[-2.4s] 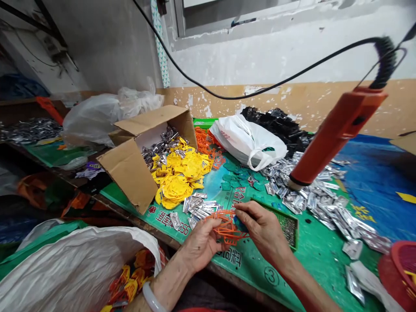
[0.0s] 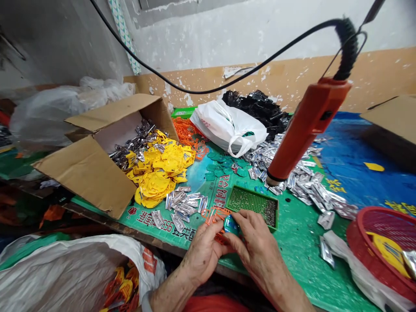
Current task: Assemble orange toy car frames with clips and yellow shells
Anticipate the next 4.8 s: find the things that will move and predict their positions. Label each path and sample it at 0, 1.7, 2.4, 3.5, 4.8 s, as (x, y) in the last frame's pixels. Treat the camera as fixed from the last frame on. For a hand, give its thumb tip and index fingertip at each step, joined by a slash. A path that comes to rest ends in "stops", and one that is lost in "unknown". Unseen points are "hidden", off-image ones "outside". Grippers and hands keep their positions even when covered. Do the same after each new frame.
orange toy car frame: (222, 222) (237, 242) (234, 236) stops
teal plastic window piece: (231, 225) (241, 239) (237, 233) (236, 232) (236, 230)
orange electric screwdriver: (306, 130) (313, 106) (283, 156) (280, 157) (309, 159)
left hand: (226, 220)/(231, 217) (246, 242)/(247, 237) (242, 236)/(242, 233) (241, 234)/(242, 232) (241, 234)/(240, 228)
right hand: (228, 231)/(228, 215) (281, 136)/(296, 111) (250, 167)/(258, 168) (248, 169)/(256, 171) (262, 172)/(273, 161)

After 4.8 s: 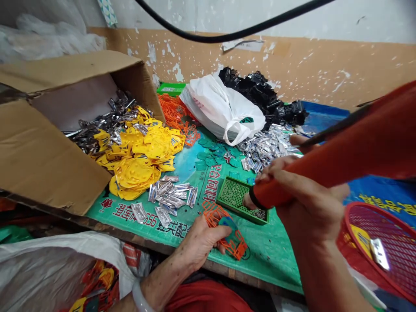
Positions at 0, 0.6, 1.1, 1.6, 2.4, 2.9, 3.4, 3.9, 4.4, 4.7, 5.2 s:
orange electric screwdriver: (338, 156) (318, 189) (312, 196) (320, 199) (303, 152) (295, 154) (335, 147) (357, 194) (347, 192) (350, 192) (364, 204)
left hand: (233, 231)/(232, 224) (234, 231)/(235, 226) (233, 233)/(234, 232) (234, 233)/(231, 234) (232, 228)/(231, 222) (234, 228)/(231, 222) (230, 224)/(226, 218) (228, 223)/(227, 214) (228, 221)/(227, 215) (227, 224)/(227, 219) (227, 225)/(228, 220)
right hand: (271, 169)/(286, 155) (263, 201)/(287, 167) (253, 206)/(273, 171) (242, 221)/(256, 179) (252, 165)/(259, 166) (251, 165)/(257, 166) (267, 164)/(275, 163) (287, 207)/(310, 173) (279, 207)/(297, 177) (271, 208)/(293, 167) (269, 216)/(289, 176)

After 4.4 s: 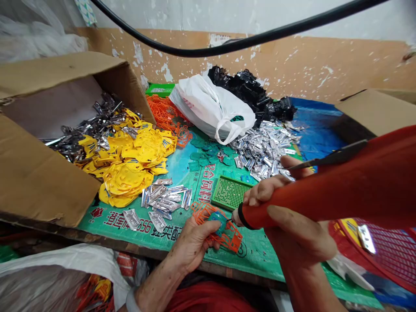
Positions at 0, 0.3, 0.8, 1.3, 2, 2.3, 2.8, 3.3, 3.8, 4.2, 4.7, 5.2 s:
orange electric screwdriver: (332, 186) (334, 185) (344, 195) (306, 146) (281, 154) (280, 154) (279, 154) (337, 188) (334, 192) (330, 191) (334, 199) (368, 177)
right hand: (269, 205)/(285, 174) (262, 206)/(281, 164) (260, 215)/(278, 173) (253, 166)/(260, 168) (241, 166)/(246, 166) (240, 168)/(245, 167) (240, 166)/(246, 166) (277, 210)/(300, 180) (270, 218)/(285, 179) (264, 220)/(277, 170) (250, 227)/(266, 181) (276, 205)/(289, 198)

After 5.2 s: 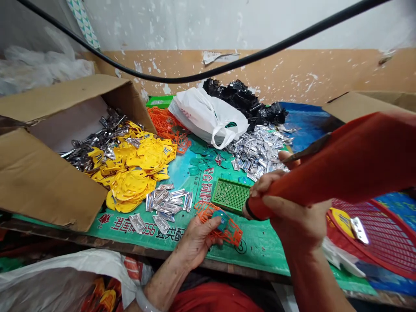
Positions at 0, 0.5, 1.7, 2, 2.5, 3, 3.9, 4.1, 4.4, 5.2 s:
orange toy car frame: (219, 224) (223, 225) (210, 227) (214, 231) (218, 233) (222, 231) (223, 233) (229, 238) (232, 244) (244, 237)
teal plastic window piece: (220, 220) (224, 222) (218, 224) (223, 229) (228, 233) (232, 234) hidden hidden hidden hidden
orange electric screwdriver: (335, 169) (321, 148) (303, 123) stops
silver clip: hidden hidden (279, 223) (276, 218) (277, 220) (278, 226) (271, 252) (236, 245) (235, 244) (243, 255)
left hand: (223, 218)/(224, 213) (229, 228)/(223, 215) (221, 228)/(213, 213) (226, 232)/(220, 215) (226, 236)/(222, 215) (227, 233)/(223, 218) (230, 228)/(231, 222) (233, 227)/(239, 233) (235, 232)/(241, 248) (245, 252)/(253, 256)
right hand: (263, 197)/(273, 190) (268, 166)/(277, 162) (289, 233)/(288, 234) (286, 223)/(281, 214) (284, 227)/(274, 211) (281, 229)/(273, 217) (276, 246)/(284, 244) (241, 244)/(247, 238) (240, 237)/(245, 237) (255, 255)/(254, 258)

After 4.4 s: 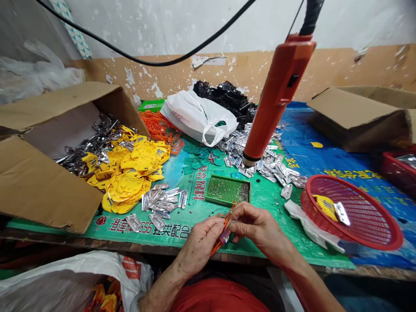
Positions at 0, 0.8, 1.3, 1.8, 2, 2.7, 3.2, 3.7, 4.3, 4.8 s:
orange toy car frame: (222, 232) (233, 225) (234, 229) (238, 232) (239, 231) (236, 230) (234, 221) (238, 221) (234, 224) (235, 225)
silver clip: (226, 233) (235, 243) hidden hidden hidden hidden hidden (229, 239) (230, 242) (231, 242)
left hand: (225, 222)/(232, 236) (233, 238)/(242, 241) (234, 253)/(241, 250) (235, 256)/(246, 252) (236, 255)/(246, 253) (234, 250)/(244, 249) (229, 243)/(238, 236) (223, 236)/(230, 240) (225, 240)/(229, 243) (229, 242)/(233, 247)
right hand: (227, 225)/(234, 225) (243, 240)/(242, 243) (247, 245)/(241, 249) (250, 249)/(244, 250) (249, 249)/(244, 250) (248, 246)/(244, 247) (245, 239)/(238, 238) (250, 241)/(243, 238) (248, 244)/(242, 240) (242, 243)/(243, 240)

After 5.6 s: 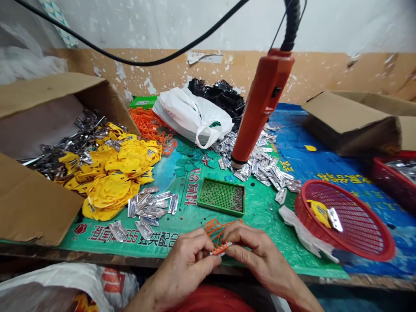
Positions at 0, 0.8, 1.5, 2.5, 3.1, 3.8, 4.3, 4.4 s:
orange toy car frame: (219, 236) (204, 246) (200, 243) (201, 241) (199, 244) stops
orange electric screwdriver: (260, 108) (259, 112) (239, 148) (239, 149) (257, 169) (255, 168) (260, 169) (262, 167)
silver clip: (220, 250) (208, 229) (204, 227) (206, 226) stops
left hand: (215, 256)/(214, 263) (214, 233)/(215, 240) (208, 233)/(210, 237) (210, 230)/(211, 236) (214, 231)/(216, 237) (213, 232)/(210, 240) (215, 233)/(216, 238) (215, 232)/(218, 237)
right hand: (225, 250)/(225, 258) (238, 136)/(250, 111) (211, 161)/(216, 163) (211, 164)/(217, 166) (217, 190)/(231, 149) (211, 196)/(215, 182) (210, 203)/(218, 174) (209, 203)/(218, 171)

